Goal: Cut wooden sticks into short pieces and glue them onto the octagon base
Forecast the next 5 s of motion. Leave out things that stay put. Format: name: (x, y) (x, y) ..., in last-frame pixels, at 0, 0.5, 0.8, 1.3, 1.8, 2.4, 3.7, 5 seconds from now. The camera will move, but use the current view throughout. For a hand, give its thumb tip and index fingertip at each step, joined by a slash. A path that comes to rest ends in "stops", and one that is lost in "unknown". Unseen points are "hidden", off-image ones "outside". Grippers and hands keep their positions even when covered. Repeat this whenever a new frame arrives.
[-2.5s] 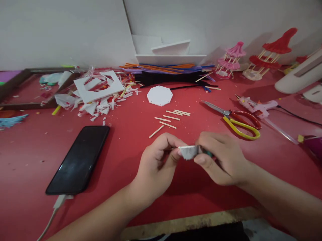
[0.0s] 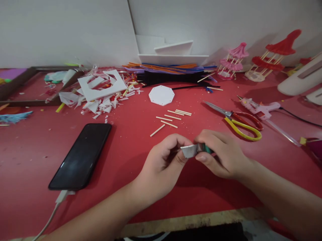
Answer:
utility knife with green handle: (197, 149) (197, 155) (197, 156) (199, 152) (198, 156) (197, 157) (206, 143) (197, 143)
short wooden stick: hidden (194, 149) (194, 150) (193, 150) (192, 150) (193, 151) (190, 150) (192, 162)
left hand: (192, 150)/(191, 153) (189, 154)/(194, 156) (191, 153)/(195, 157) (196, 155)/(196, 169) (188, 156)/(194, 158) (190, 153)/(195, 161) (185, 148)/(190, 161) (188, 159)/(192, 176)
right hand: (197, 157)/(198, 151) (196, 165)/(204, 159) (195, 166)/(205, 160) (198, 160)/(206, 158) (197, 164)/(207, 161) (196, 166)/(210, 162) (205, 147)/(210, 151) (200, 145)/(210, 150)

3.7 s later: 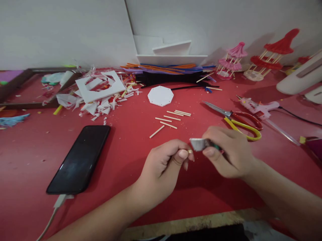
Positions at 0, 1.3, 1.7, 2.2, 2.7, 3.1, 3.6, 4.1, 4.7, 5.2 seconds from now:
utility knife with green handle: (205, 144) (196, 144) (211, 138) (217, 172) (217, 171) (215, 167) (213, 170) (223, 174) (223, 176) (221, 164)
short wooden stick: (190, 152) (192, 164) (184, 144) (189, 156) (194, 153) (193, 149) (192, 151) (196, 160) (197, 162) (198, 144)
short wooden stick: (157, 131) (157, 131) (157, 131) (157, 131) (157, 131) (166, 130) (189, 151) (193, 160) (193, 162) (164, 129)
left hand: (185, 149)/(189, 163) (188, 161)/(192, 178) (185, 144)/(191, 151) (193, 147)/(192, 149) (165, 130)/(162, 127) (160, 131)/(162, 134) (196, 150)/(194, 157) (203, 161)/(195, 164) (202, 163)/(195, 167) (167, 134)/(169, 134)
right hand: (204, 149)/(210, 152) (199, 147)/(210, 151) (197, 151)/(203, 138) (192, 183)/(190, 137) (192, 167)/(191, 139) (191, 163)/(191, 133) (191, 162)/(188, 135) (195, 172)/(190, 140) (196, 175)/(190, 141) (194, 156)/(195, 128)

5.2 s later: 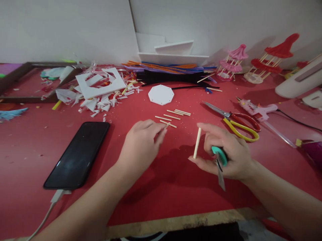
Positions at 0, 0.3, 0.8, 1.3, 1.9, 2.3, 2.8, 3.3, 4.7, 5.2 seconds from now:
utility knife with green handle: (219, 163) (205, 158) (199, 150) (196, 153) (197, 155) (197, 156) (197, 157) (217, 118) (196, 160) (196, 162)
short wooden stick: (197, 143) (188, 141) (185, 138) (191, 146) (192, 147) (193, 149) (191, 150) (190, 158) (192, 152) (192, 155)
short wooden stick: (164, 128) (161, 128) (155, 129) stops
left hand: (167, 132)/(168, 132) (171, 132)/(173, 125) (184, 141)/(187, 141) (181, 154)/(192, 152) (185, 152)/(194, 151) (186, 152)/(194, 153) (187, 151)/(192, 158) (189, 155)/(195, 169) (186, 154)/(192, 163) (184, 155)/(189, 165)
right hand: (193, 155)/(194, 127) (189, 154)/(189, 126) (200, 161)/(194, 147) (194, 161)/(201, 158) (196, 163)/(204, 161) (197, 162)/(206, 163) (196, 163)/(207, 165) (217, 126)/(222, 136) (195, 168)/(208, 167) (196, 171)/(208, 170)

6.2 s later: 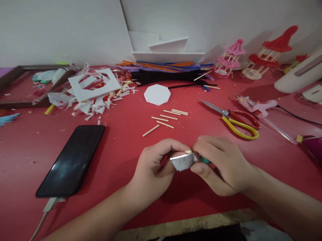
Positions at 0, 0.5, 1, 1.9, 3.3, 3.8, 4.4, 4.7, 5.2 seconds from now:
utility knife with green handle: (193, 159) (193, 159) (193, 160) (194, 163) (192, 161) (194, 166) (194, 167) (209, 131) (193, 169)
short wooden stick: (188, 152) (188, 152) (189, 152) (190, 155) (187, 154) (190, 157) (188, 159) (190, 173) (189, 159)
left hand: (177, 159)/(189, 159) (179, 157)/(189, 155) (182, 157)/(190, 157) (182, 158)/(191, 159) (173, 158)/(188, 161) (185, 156)/(190, 165) (176, 162)/(187, 171) (180, 167)/(192, 181) (183, 159)/(190, 168)
right hand: (191, 168)/(204, 166) (191, 167)/(203, 165) (192, 169)/(204, 168) (194, 172)/(205, 170) (192, 169)/(205, 169) (193, 174)/(207, 171) (192, 178)/(207, 174) (206, 140)/(214, 148) (193, 177)/(206, 174)

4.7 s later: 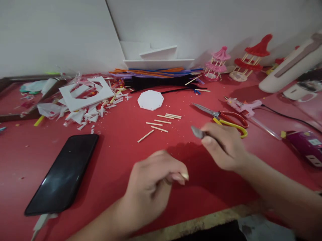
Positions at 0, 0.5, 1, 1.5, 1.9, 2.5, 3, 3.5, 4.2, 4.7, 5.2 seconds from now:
utility knife with green handle: (201, 134) (187, 172) (188, 172) (189, 173) (188, 172) (189, 171) (206, 131) (198, 173) (204, 165) (204, 171) (203, 173)
short wooden stick: (184, 175) (183, 162) (185, 163) (185, 164) (185, 163) (183, 164) (182, 168) (177, 160) (184, 155) (182, 162) (183, 163)
short wooden stick: (145, 136) (145, 136) (145, 136) (145, 136) (145, 136) (145, 136) (145, 136) (145, 136) (150, 137) (175, 161) (178, 164)
left hand: (175, 171)/(186, 184) (178, 162)/(184, 171) (178, 163)/(184, 174) (179, 164)/(184, 175) (178, 166)/(184, 175) (175, 167)/(182, 177) (179, 167)/(188, 182) (187, 155)/(183, 158) (147, 135)/(150, 134) (182, 156)/(184, 168) (186, 162)/(184, 168)
right hand: (198, 142)/(206, 150) (186, 180)/(200, 175) (187, 182)/(202, 177) (188, 182)/(204, 178) (186, 182)/(203, 177) (187, 181)/(203, 176) (207, 135)/(208, 140) (181, 176)/(179, 147) (184, 169)/(184, 140) (182, 180)/(178, 144) (183, 182)/(178, 147)

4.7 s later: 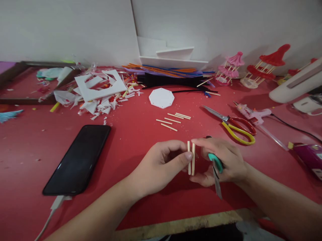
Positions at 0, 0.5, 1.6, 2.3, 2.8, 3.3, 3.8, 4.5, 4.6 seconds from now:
utility knife with green handle: (215, 170) (215, 171) (217, 177) (209, 128) (184, 127) (176, 125) (208, 134) (212, 153) (213, 157)
short wooden stick: (193, 159) (194, 161) (197, 166) (174, 138) hidden hidden hidden hidden hidden
short wooden stick: (189, 158) (191, 161) (194, 166) (173, 140) (175, 142) (178, 145) (182, 149) (187, 159) (188, 159)
short wooden stick: (169, 127) (169, 127) (169, 127) (169, 127) (169, 127) (170, 129) (186, 148) (190, 153) (191, 154)
left hand: (195, 154)/(195, 165) (197, 160)/(194, 166) (201, 162)/(198, 163) (174, 145)/(172, 147) (160, 142)/(160, 144) (158, 140)/(157, 139) (192, 145)/(184, 144) (196, 155)/(188, 148) (197, 156)/(189, 149)
right hand: (191, 176)/(192, 142) (193, 178)/(192, 145) (196, 178)/(194, 148) (204, 132)/(203, 120) (183, 131)/(188, 133) (178, 134)/(181, 133) (196, 141)/(192, 142) (191, 167)/(188, 132) (192, 169)/(188, 137)

